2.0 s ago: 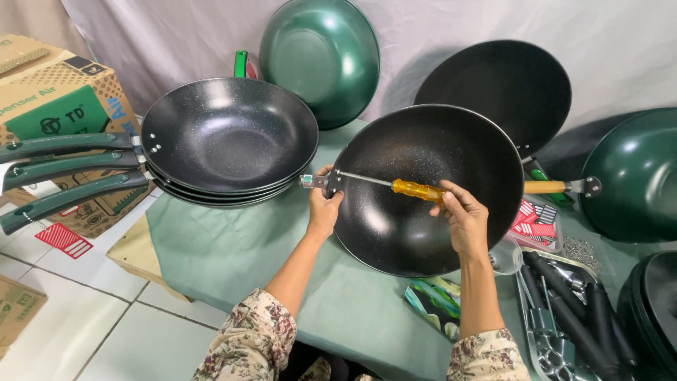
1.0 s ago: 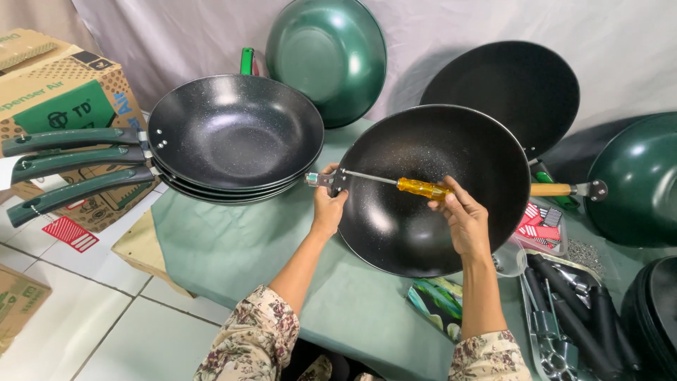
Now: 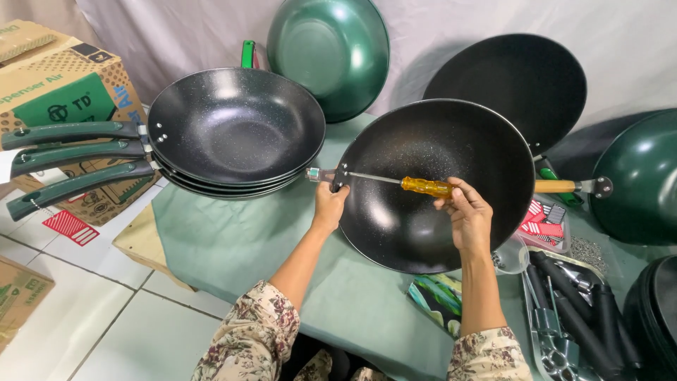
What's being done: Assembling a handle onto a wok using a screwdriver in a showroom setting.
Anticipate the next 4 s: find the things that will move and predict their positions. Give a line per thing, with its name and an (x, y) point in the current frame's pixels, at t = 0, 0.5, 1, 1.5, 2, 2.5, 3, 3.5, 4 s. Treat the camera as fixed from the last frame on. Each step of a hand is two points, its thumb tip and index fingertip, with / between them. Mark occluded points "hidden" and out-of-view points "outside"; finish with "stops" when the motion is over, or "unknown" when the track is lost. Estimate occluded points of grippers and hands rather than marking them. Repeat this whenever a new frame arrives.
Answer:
right hand: (455, 188)/(451, 177) (452, 190)/(450, 178) (448, 200)/(452, 180) (449, 201)/(449, 184) (452, 195)/(450, 188) stops

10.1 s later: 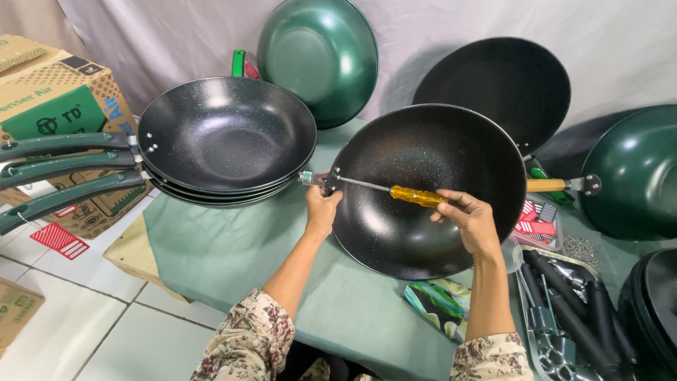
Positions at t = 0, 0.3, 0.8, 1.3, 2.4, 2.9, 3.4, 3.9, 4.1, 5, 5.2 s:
left hand: (343, 191)/(339, 181) (339, 196)/(336, 187) (339, 194)/(337, 180) (340, 193)/(338, 180) (340, 193)/(336, 174) (338, 194)/(335, 177) (339, 194)/(336, 177) (339, 191)/(336, 172) (340, 193)/(337, 187) (336, 196)/(332, 194) (341, 192)/(336, 190)

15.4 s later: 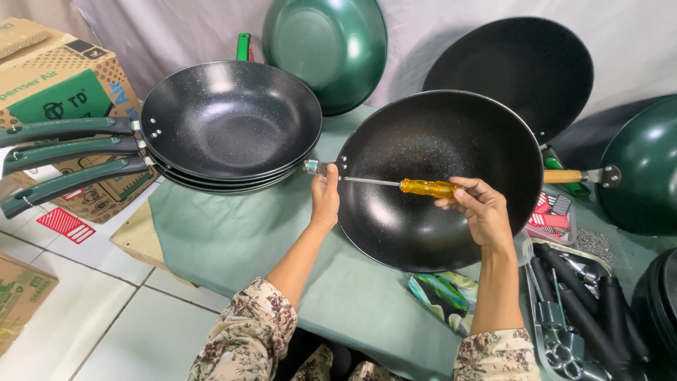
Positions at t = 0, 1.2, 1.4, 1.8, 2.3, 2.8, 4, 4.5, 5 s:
right hand: (457, 191)/(453, 178) (453, 197)/(451, 186) (451, 205)/(451, 186) (448, 207)/(447, 191) (444, 210)/(444, 194) (446, 209)/(446, 192) stops

